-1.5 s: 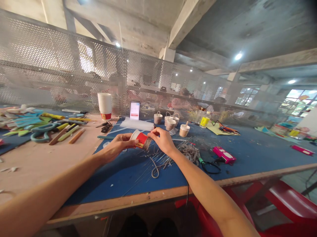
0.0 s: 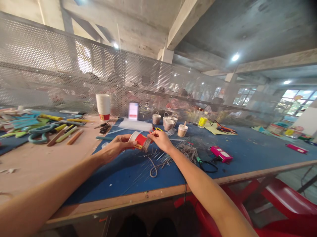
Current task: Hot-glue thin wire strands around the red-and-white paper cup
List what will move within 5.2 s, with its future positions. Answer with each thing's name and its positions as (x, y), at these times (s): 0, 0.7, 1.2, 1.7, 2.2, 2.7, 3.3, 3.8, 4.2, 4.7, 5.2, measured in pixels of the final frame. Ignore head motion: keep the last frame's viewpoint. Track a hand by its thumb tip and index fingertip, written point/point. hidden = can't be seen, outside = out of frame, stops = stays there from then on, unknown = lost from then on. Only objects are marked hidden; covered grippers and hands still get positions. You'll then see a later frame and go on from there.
red-and-white paper cup: (140, 141) (137, 134) (135, 136) (131, 133) (128, 130) (127, 130) (130, 132) stops
blue hot glue gun: hidden hidden hidden hidden (162, 142) (162, 139) (155, 126) (153, 132) stops
thin grey wire strand: (151, 161) (150, 160) (151, 160) (149, 157) (147, 157) stops
left hand: (139, 143)/(142, 142) (135, 137)/(139, 135) (134, 135)/(135, 136) (131, 133)/(132, 132) (127, 129)/(127, 129) (127, 130)/(128, 129) (130, 132)/(130, 131) (131, 134)/(132, 132) stops
right hand: (146, 134)/(149, 138) (142, 140)/(145, 133) (145, 136)/(144, 131) (148, 136)/(146, 137) (162, 132)/(163, 134) (161, 141)/(168, 145) (154, 131)/(155, 133) (147, 137)/(149, 136) stops

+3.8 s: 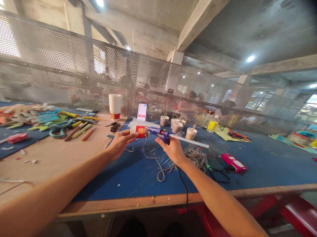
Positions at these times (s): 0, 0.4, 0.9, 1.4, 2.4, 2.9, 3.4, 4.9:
blue hot glue gun: (161, 134) (161, 135) (161, 135) (160, 135) (159, 137) (159, 137) (159, 138) (169, 130)
right hand: (156, 139)/(158, 138) (155, 141)/(158, 136) (156, 141)/(158, 136) (156, 141)/(159, 136) (156, 142)/(158, 137) (155, 143)/(158, 138) (156, 143)/(158, 139) (170, 130)/(168, 135)

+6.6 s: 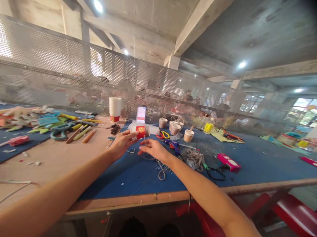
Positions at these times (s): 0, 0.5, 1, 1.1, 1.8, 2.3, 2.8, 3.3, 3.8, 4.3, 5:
red-and-white paper cup: (140, 132) (144, 136) (146, 138) (146, 138) (145, 138) (145, 137) (147, 139) stops
left hand: (140, 133)/(140, 131) (145, 137)/(146, 136) (147, 139)/(147, 137) (147, 139)/(148, 138) (146, 138)/(146, 138) (146, 138)/(146, 137) (148, 140)/(148, 138) stops
right hand: (139, 148)/(140, 146) (151, 137)/(150, 138) (153, 134)/(153, 135) (154, 134)/(153, 135) (153, 134)/(153, 137) (153, 135)/(153, 137) (154, 133)/(154, 136) stops

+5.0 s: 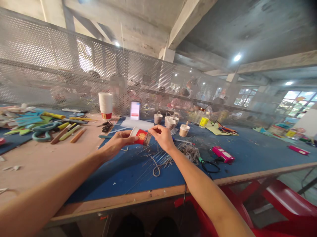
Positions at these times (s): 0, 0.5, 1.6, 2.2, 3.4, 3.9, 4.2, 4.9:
red-and-white paper cup: (141, 136) (141, 137) (142, 136) (137, 133) (132, 128) stops
blue hot glue gun: (172, 141) (172, 141) (172, 141) (172, 141) (168, 139) (166, 126) (157, 121) (154, 131)
left hand: (139, 137)/(142, 135) (140, 138)/(143, 136) (140, 138)/(143, 136) (135, 132)/(137, 134) (132, 130)/(132, 131) stops
right hand: (148, 128)/(150, 132) (148, 130)/(149, 134) (154, 124)/(149, 132) (143, 137)/(145, 128) (166, 143)/(172, 144) (167, 128)/(167, 133) (158, 126)/(158, 128) (149, 134)/(152, 135)

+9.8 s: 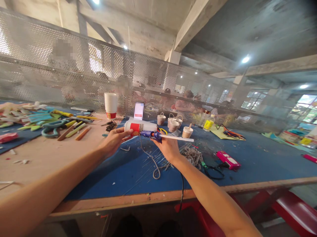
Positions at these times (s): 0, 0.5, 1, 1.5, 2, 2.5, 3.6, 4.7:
red-and-white paper cup: (134, 128) (134, 129) (134, 129) (134, 129) (134, 130) (135, 131) (135, 129) (141, 136)
blue hot glue gun: (154, 135) (154, 134) (154, 135) (154, 135) (159, 127) (168, 133) (170, 143) (170, 143)
left hand: (134, 130)/(135, 131) (135, 131)/(136, 132) (135, 131)/(136, 132) (134, 130)/(135, 131) (134, 131)/(135, 130) (134, 131)/(134, 131) (135, 130)/(136, 129) (141, 137)/(143, 137)
right hand: (152, 139)/(155, 134) (152, 138)/(156, 135) (153, 138)/(156, 135) (153, 139)/(156, 134) (155, 132)/(158, 136) (165, 134)/(166, 137) (136, 146)/(138, 144) (149, 131)/(149, 132)

